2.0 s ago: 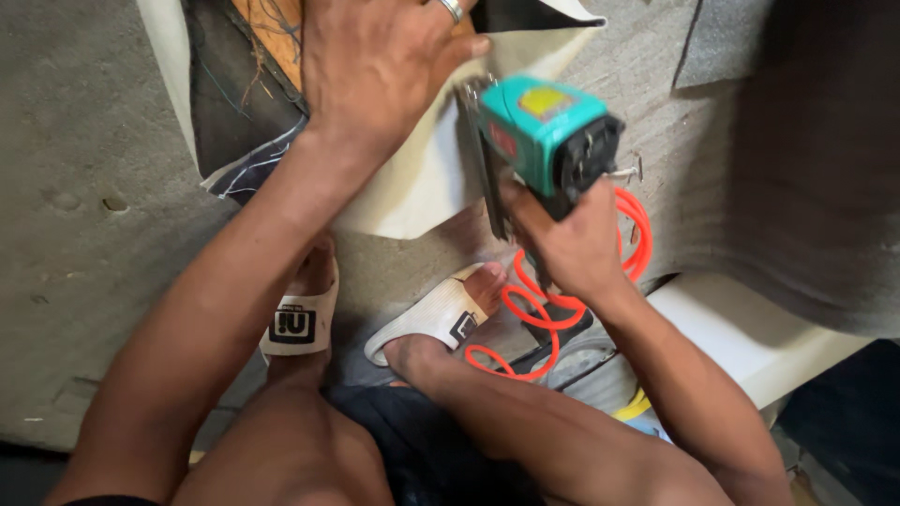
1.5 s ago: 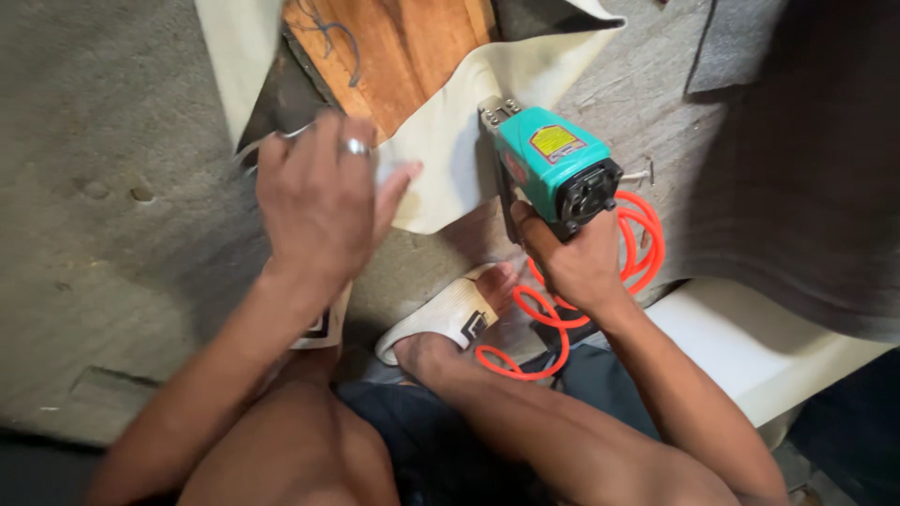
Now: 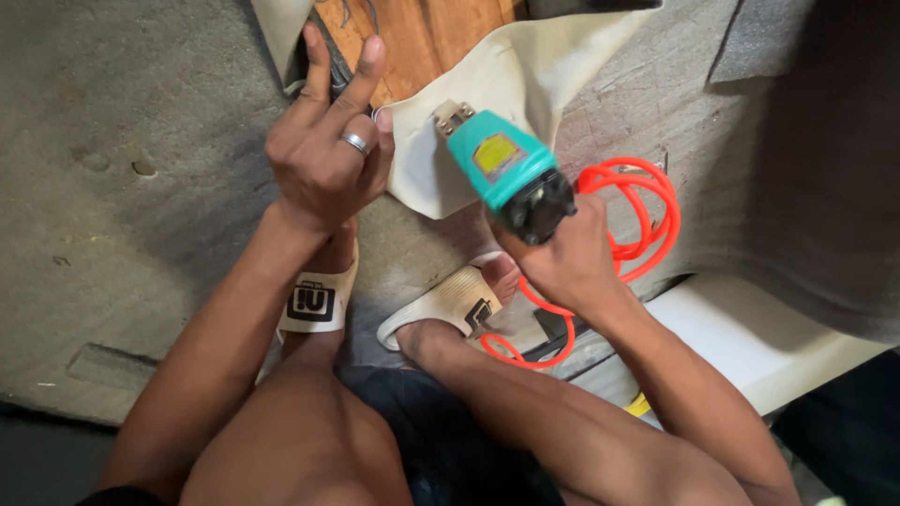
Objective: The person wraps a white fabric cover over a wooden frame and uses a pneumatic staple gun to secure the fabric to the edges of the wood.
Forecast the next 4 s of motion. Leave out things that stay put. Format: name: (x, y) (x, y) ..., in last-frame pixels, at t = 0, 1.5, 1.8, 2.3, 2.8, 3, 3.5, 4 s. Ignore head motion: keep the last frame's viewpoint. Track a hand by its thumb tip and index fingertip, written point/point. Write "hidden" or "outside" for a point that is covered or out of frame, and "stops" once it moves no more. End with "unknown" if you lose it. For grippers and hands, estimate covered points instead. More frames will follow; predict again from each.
wooden frame with white fabric cover: (429, 77) (394, 48) (413, 48) (422, 86) (443, 62) (422, 66) (429, 82) (432, 80)
teal pneumatic staple gun with orange hose: (503, 171) (737, 111) (737, 111) (737, 111) (737, 111) (737, 111) (732, 103) (721, 93)
left hand: (379, 101)/(347, 140) outside (606, 37)/outside (635, 23)/(581, 40) (569, 83)/(548, 66) (555, 50)/(539, 50) (592, 99)/(572, 14) (581, 137)/(548, 96)
right hand: (491, 220)/(507, 213) (403, 361)/(363, 336) (692, 105)/(670, 92) (568, 145)/(565, 100) (601, 143)/(582, 116) (654, 147)/(704, 122) (644, 150)/(704, 118) (635, 143)/(707, 105)

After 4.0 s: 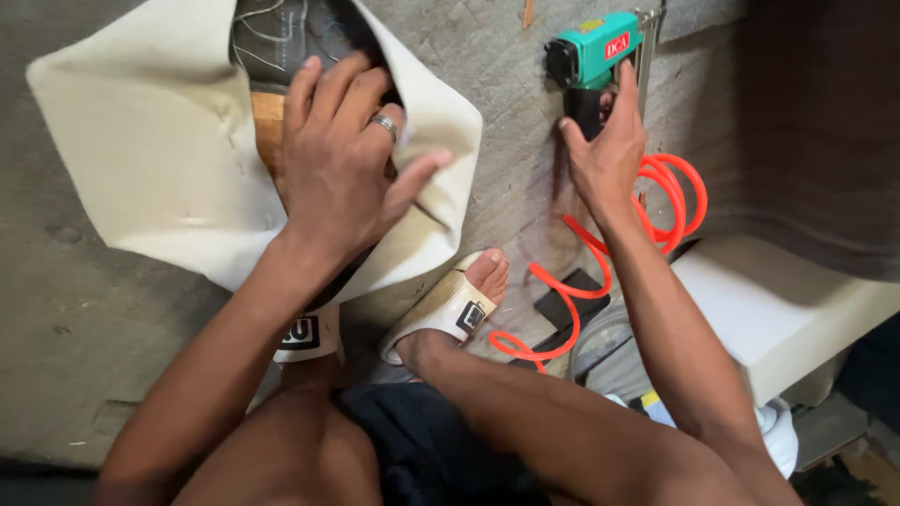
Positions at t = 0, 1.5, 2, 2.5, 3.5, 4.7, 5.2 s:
wooden frame with white fabric cover: (260, 148) (259, 154) (273, 156) (297, 155) (238, 182) (304, 129) (288, 139)
teal pneumatic staple gun with orange hose: (598, 63) (481, 172) (482, 205) (446, 269) (479, 205) (530, 148) (539, 143)
left hand: (441, 156)/(394, 125) (373, 298)/(372, 288) (389, 220)/(366, 235) (391, 233)/(367, 246) (59, 214)/(46, 169) (468, 153)/(474, 126) (470, 294)/(526, 230)
right hand: (569, 121)/(632, 62) (497, 202)/(514, 186) (501, 224)/(507, 185) (488, 275)/(473, 241) (494, 231)/(499, 202) (540, 159)/(544, 161) (544, 162)/(544, 158)

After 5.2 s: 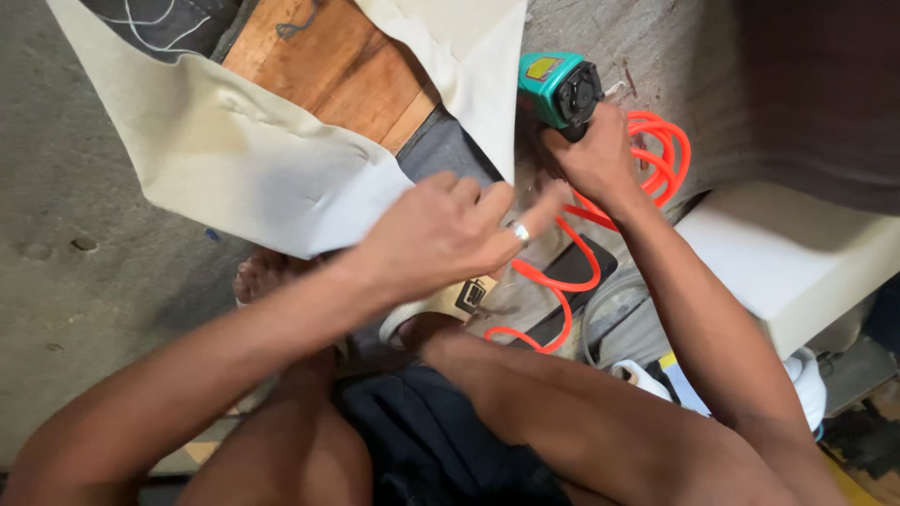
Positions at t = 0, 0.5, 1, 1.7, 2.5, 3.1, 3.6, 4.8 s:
wooden frame with white fabric cover: (309, 112) (287, 78) (280, 63) (329, 62) (372, 72) (363, 78) (363, 80) (361, 98)
teal pneumatic staple gun with orange hose: (558, 93) (550, 85) (546, 81) (550, 99) (510, 56) (579, 52) (583, 52) (526, 122)
left hand: (494, 256)/(548, 184) (420, 59)/(396, 29) (389, 40)/(359, 30) (399, 7)/(365, 15) outside (386, 137)/(332, 94) (410, 161)/(384, 118) (352, 95)/(324, 87)
right hand: (550, 128)/(548, 125) (542, 127)/(543, 116) (540, 116)/(545, 116) (532, 139)/(547, 127) (500, 106)/(522, 99) (547, 90)/(550, 89) (553, 94)/(550, 92) (504, 167)/(504, 142)

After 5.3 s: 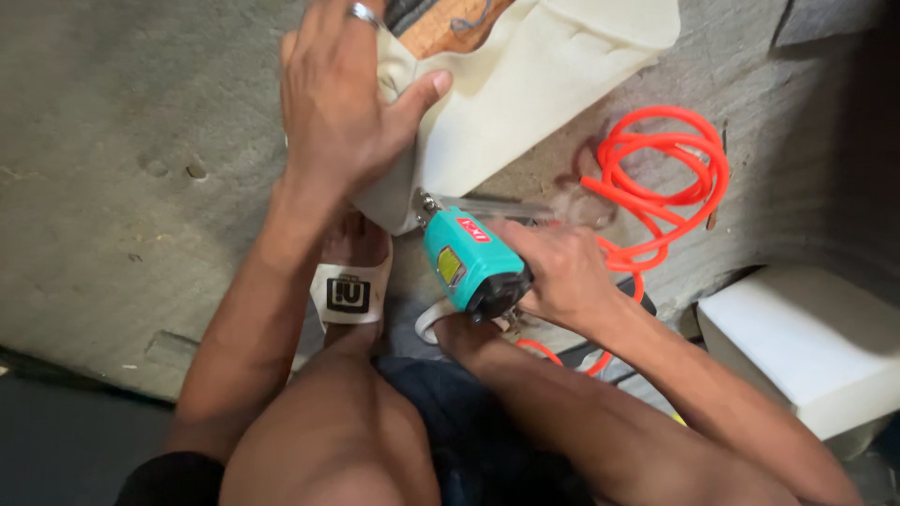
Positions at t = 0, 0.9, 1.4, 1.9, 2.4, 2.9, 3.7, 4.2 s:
wooden frame with white fabric cover: (464, 84) (461, 87) (446, 86) (439, 75) (432, 11) outside (485, 42) (486, 24)
teal pneumatic staple gun with orange hose: (475, 256) (550, 97) (575, 141) (495, 212) (843, 4) (723, 56) (625, 147) (612, 128)
left hand: (441, 80)/outside (409, 46)/(403, 3) (399, 53)/outside (389, 56)/outside (314, 112)/(236, 49) (400, 16)/outside (466, 113)/(492, 66) (472, 167)/(501, 109)
right hand: (501, 277)/(491, 226) (529, 156)/(555, 138) (557, 180)/(571, 163) (513, 251)/(515, 199) (777, 60)/(808, 32) (689, 96)/(729, 36) (599, 187)/(613, 183) (596, 178)/(602, 162)

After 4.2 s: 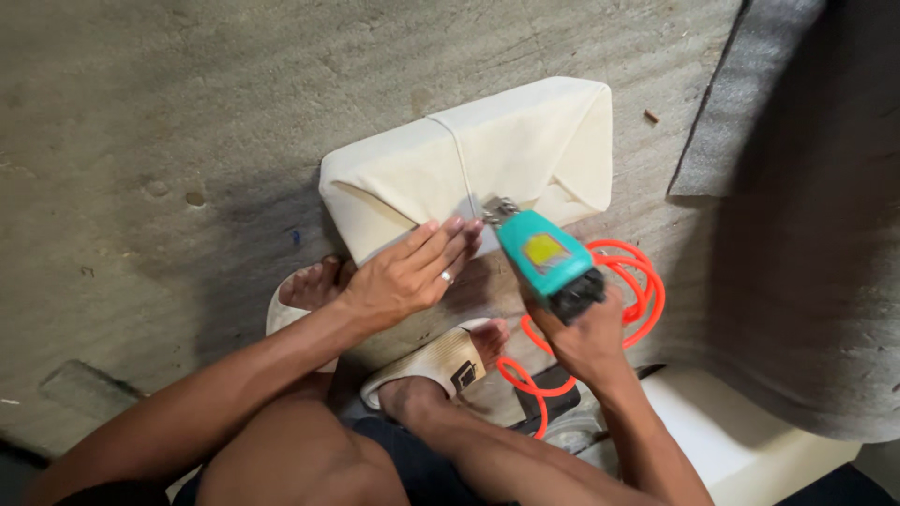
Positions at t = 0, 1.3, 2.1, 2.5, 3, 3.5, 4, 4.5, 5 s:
wooden frame with white fabric cover: (471, 169) (476, 177) (496, 170) (493, 161) (473, 142) (465, 137) (475, 127) (478, 119) (482, 117)
teal pneumatic staple gun with orange hose: (548, 261) (531, 276) (476, 237) (535, 239) (626, 228) (638, 200) (617, 171) (604, 184) (596, 155)
left hand: (440, 265)/(471, 229) (422, 216)/(438, 216) (424, 247)/(429, 230) (429, 238)/(440, 221) (534, 164)/(540, 151) (529, 179)/(534, 166) (523, 191)/(542, 160) (497, 211)/(530, 172) (495, 225)/(510, 203)
right hand: (532, 295)/(539, 284) (516, 301)/(529, 295) (489, 284)/(497, 265) (518, 281)/(527, 277) (591, 250)/(590, 250) (600, 231)/(607, 208) (589, 203)/(582, 200) (587, 212)/(583, 217) (579, 184)/(576, 194)

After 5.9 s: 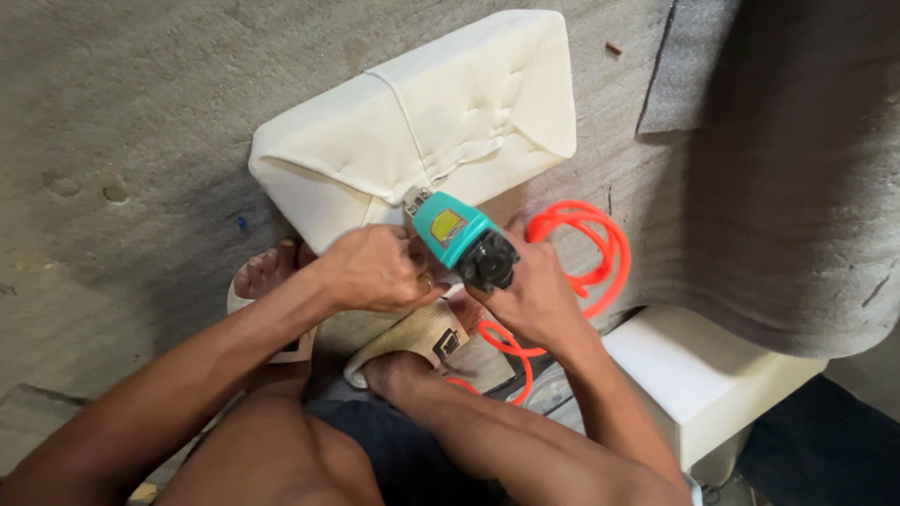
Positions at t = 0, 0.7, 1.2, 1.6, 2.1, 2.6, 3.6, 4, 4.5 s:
wooden frame with white fabric cover: (415, 134) (346, 101) (336, 82) (299, 68) (324, 82) (355, 96) (386, 108) (368, 130) (373, 135)
teal pneumatic staple gun with orange hose: (461, 239) (562, 164) (569, 146) stops
left hand: (437, 293)/(408, 281) (172, 158)/(139, 86) (22, 134)/(98, 38) (24, 75)/outside (188, 25)/(202, 23) (330, 53)/(274, 71) (372, 218)/(360, 166) outside/(196, 7) outside/(207, 19)
right hand: (478, 279)/(490, 266) (590, 149)/(619, 117) (588, 79)/(527, 55) (549, 103)/(498, 80) (532, 86)/(505, 44) (527, 56)/(513, 17) (550, 114)/(532, 88) (536, 127)/(509, 93) (544, 130)/(502, 96)

